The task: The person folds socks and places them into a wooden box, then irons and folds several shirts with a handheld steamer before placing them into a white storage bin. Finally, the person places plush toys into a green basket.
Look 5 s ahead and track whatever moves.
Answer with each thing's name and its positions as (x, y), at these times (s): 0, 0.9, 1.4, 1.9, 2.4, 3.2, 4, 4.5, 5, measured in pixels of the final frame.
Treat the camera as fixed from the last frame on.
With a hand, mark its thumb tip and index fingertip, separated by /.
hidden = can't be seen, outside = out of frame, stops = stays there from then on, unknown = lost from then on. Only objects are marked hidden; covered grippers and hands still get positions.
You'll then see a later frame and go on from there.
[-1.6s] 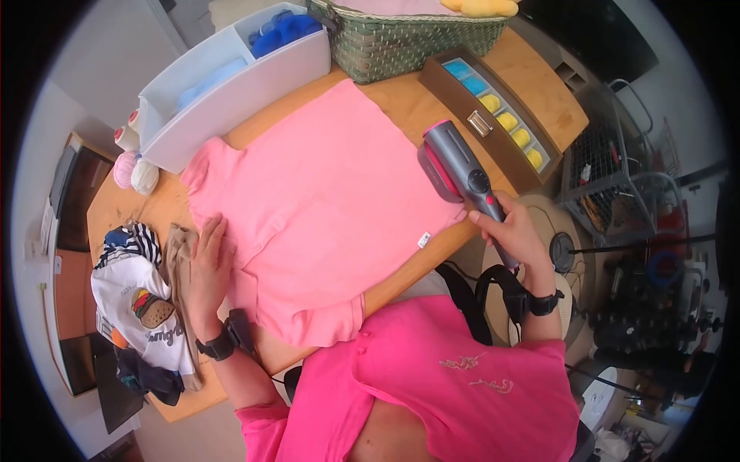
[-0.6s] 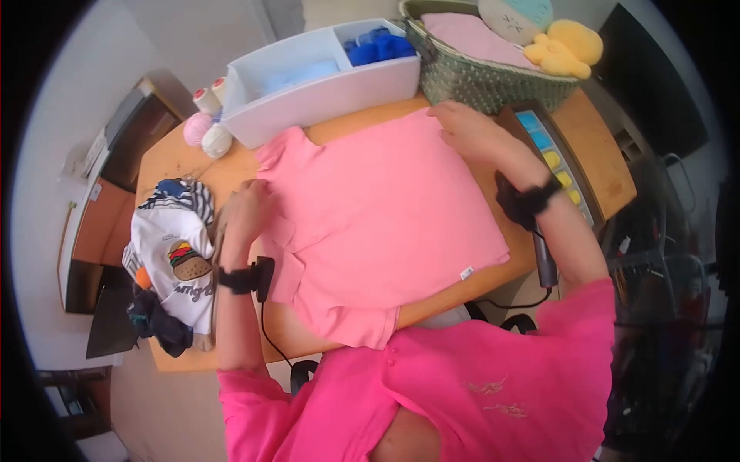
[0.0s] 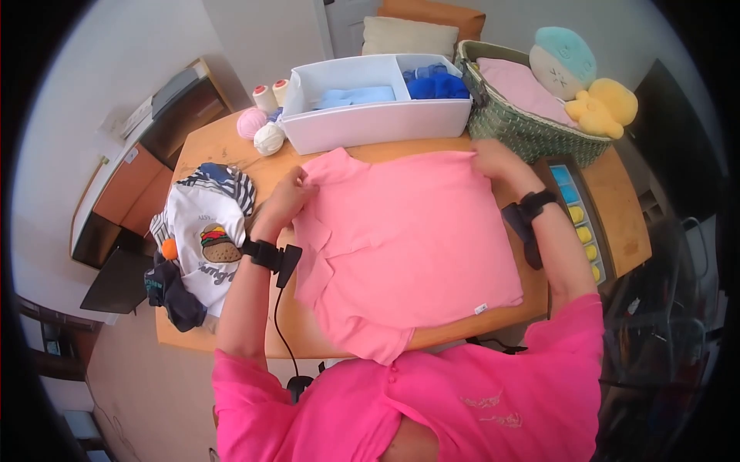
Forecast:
pink polo shirt: (402, 245) (398, 255) (404, 273) (392, 269) (395, 261) (383, 270) (379, 249) (389, 253) (385, 262)
left hand: (313, 187)/(306, 184) (312, 308)/(314, 298) (309, 337)/(314, 323) (367, 258)/(345, 211) (344, 262)/(324, 225) (329, 338)/(313, 315) (307, 286)/(286, 259) (306, 293)/(295, 261) (324, 301)/(324, 271)
right hand: (475, 157)/(477, 156) (509, 277)/(505, 268) (516, 315)/(511, 307) (390, 243)/(413, 196) (445, 236)/(469, 202) (499, 323)/(495, 305) (490, 264)/(505, 239) (502, 275)/(507, 253) (492, 288)/(501, 259)

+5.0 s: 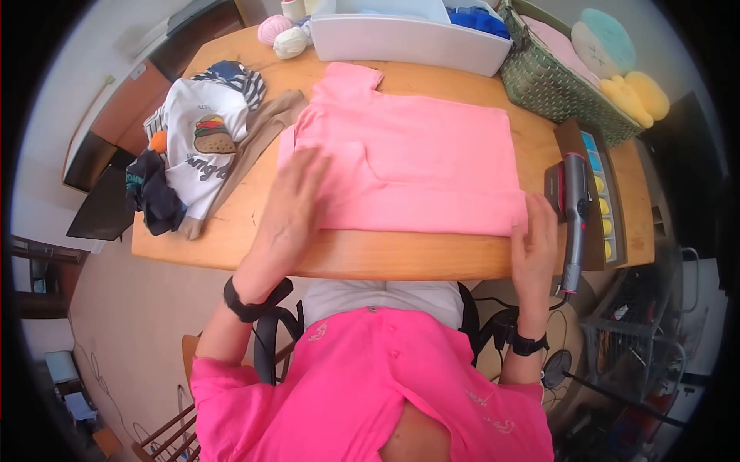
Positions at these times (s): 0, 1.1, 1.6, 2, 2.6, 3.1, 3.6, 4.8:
pink polo shirt: (405, 162) (412, 164) (408, 175) (406, 177) (406, 177) (400, 174) (394, 173) (422, 187)
left hand: (323, 200)/(332, 159) (336, 84)/(327, 81) (312, 124)/(317, 112) (306, 154)/(307, 149) (297, 170)/(318, 167) (303, 112)/(306, 106) (301, 121)/(298, 116) (353, 240)/(356, 180)
right hand: (515, 223)/(529, 192) (498, 116)/(492, 108) (515, 145)/(509, 142) (515, 155)/(509, 151) (517, 152)/(511, 152) (506, 130)/(505, 122) (506, 139)/(507, 139) (564, 222)/(571, 228)

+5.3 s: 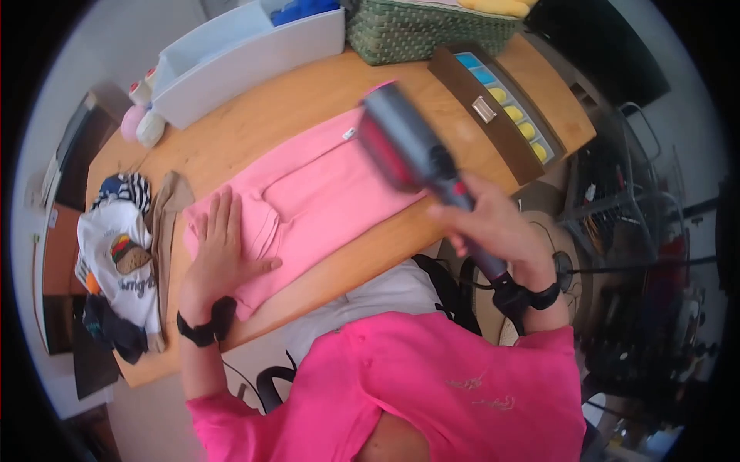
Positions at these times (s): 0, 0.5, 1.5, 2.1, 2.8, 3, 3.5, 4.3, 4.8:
pink polo shirt: (312, 202) (300, 217) hidden (302, 206) (307, 202) (302, 202) (288, 225) (300, 202) (302, 199)
gray and red handheld steamer: (419, 156) (347, 200) (279, 168) (371, 118) (412, 101) (398, 109) (318, 192) (432, 136) (470, 109)
left hand: (273, 264)/(233, 194) (261, 279)/(232, 197) unknown
right hand: (432, 210)/(441, 201) (369, 247)/(388, 236) (295, 207)/(310, 194) (367, 148)/(381, 151) (406, 121)/(414, 129) (392, 147)/(404, 153) (334, 237)/(355, 226) (429, 170)/(442, 174) (470, 133)/(479, 142)

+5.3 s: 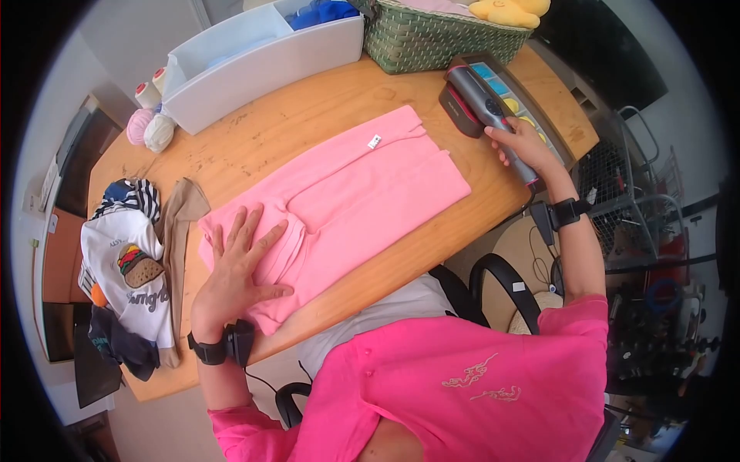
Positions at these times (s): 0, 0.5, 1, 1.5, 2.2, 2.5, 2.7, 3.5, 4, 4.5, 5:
pink polo shirt: (331, 206) (330, 207) (329, 207) (321, 211) (274, 255) (270, 259) (271, 249) (273, 248) (275, 246) stops
left hand: (288, 296)/(281, 227) (287, 296)/(281, 228) (287, 297)/(281, 227) (285, 296)/(279, 230) (186, 211)/(204, 213) (199, 216)/(203, 213) (213, 232)/(198, 211) (221, 291)/(201, 280) (256, 307)/(223, 286) (250, 312)/(222, 293) (307, 296)/(252, 223)
right hand: (488, 132)/(497, 135) (420, 142)/(452, 129) (401, 132)/(432, 129) (404, 122)/(406, 127) (222, 222)/(238, 211) (215, 243)/(228, 233) (278, 254)/(264, 230) (356, 270)/(337, 240) (362, 262)/(355, 252) (366, 260)/(359, 250) (331, 293)/(274, 211)

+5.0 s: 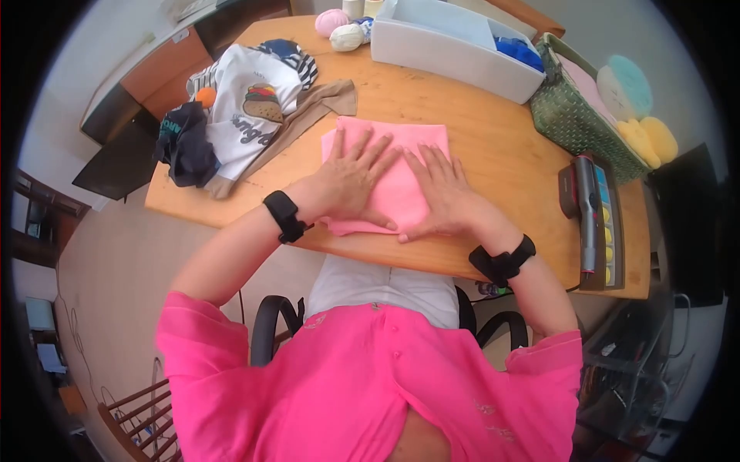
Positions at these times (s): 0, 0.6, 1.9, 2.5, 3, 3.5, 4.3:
left hand: (386, 227)/(393, 144) (369, 220)/(369, 140) (365, 217)/(366, 147) (282, 326)/(265, 323) (289, 306)/(277, 305) (301, 280)/(288, 278) (337, 184)/(310, 163)

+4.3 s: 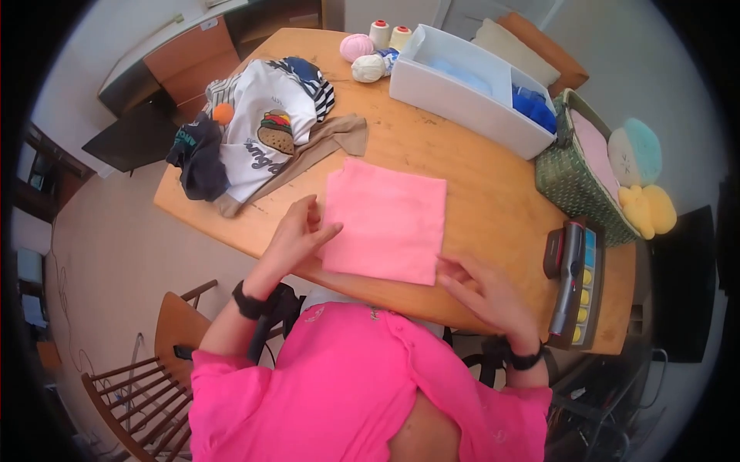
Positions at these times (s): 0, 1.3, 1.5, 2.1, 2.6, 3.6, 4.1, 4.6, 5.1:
pink polo shirt: (384, 224) (422, 212) (449, 207) (460, 268) (431, 214) (457, 72) (445, 82) stops
left hand: (336, 229)/(314, 201) (447, 201)/(447, 188) (476, 199)/(479, 191) (457, 252)/(503, 174) (461, 195)/(463, 181) (451, 37)/(446, 38) (399, 72)/(402, 72) (448, 79)/(446, 59) (431, 83)/(431, 67)
right hand: (442, 285)/(444, 262) (449, 202)/(433, 189) (485, 203)/(463, 184) (466, 246)/(447, 214) (526, 187)/(472, 191) (490, 72)/(486, 67) (479, 87)/(484, 84) (477, 95)/(477, 94) (474, 95)/(478, 93)

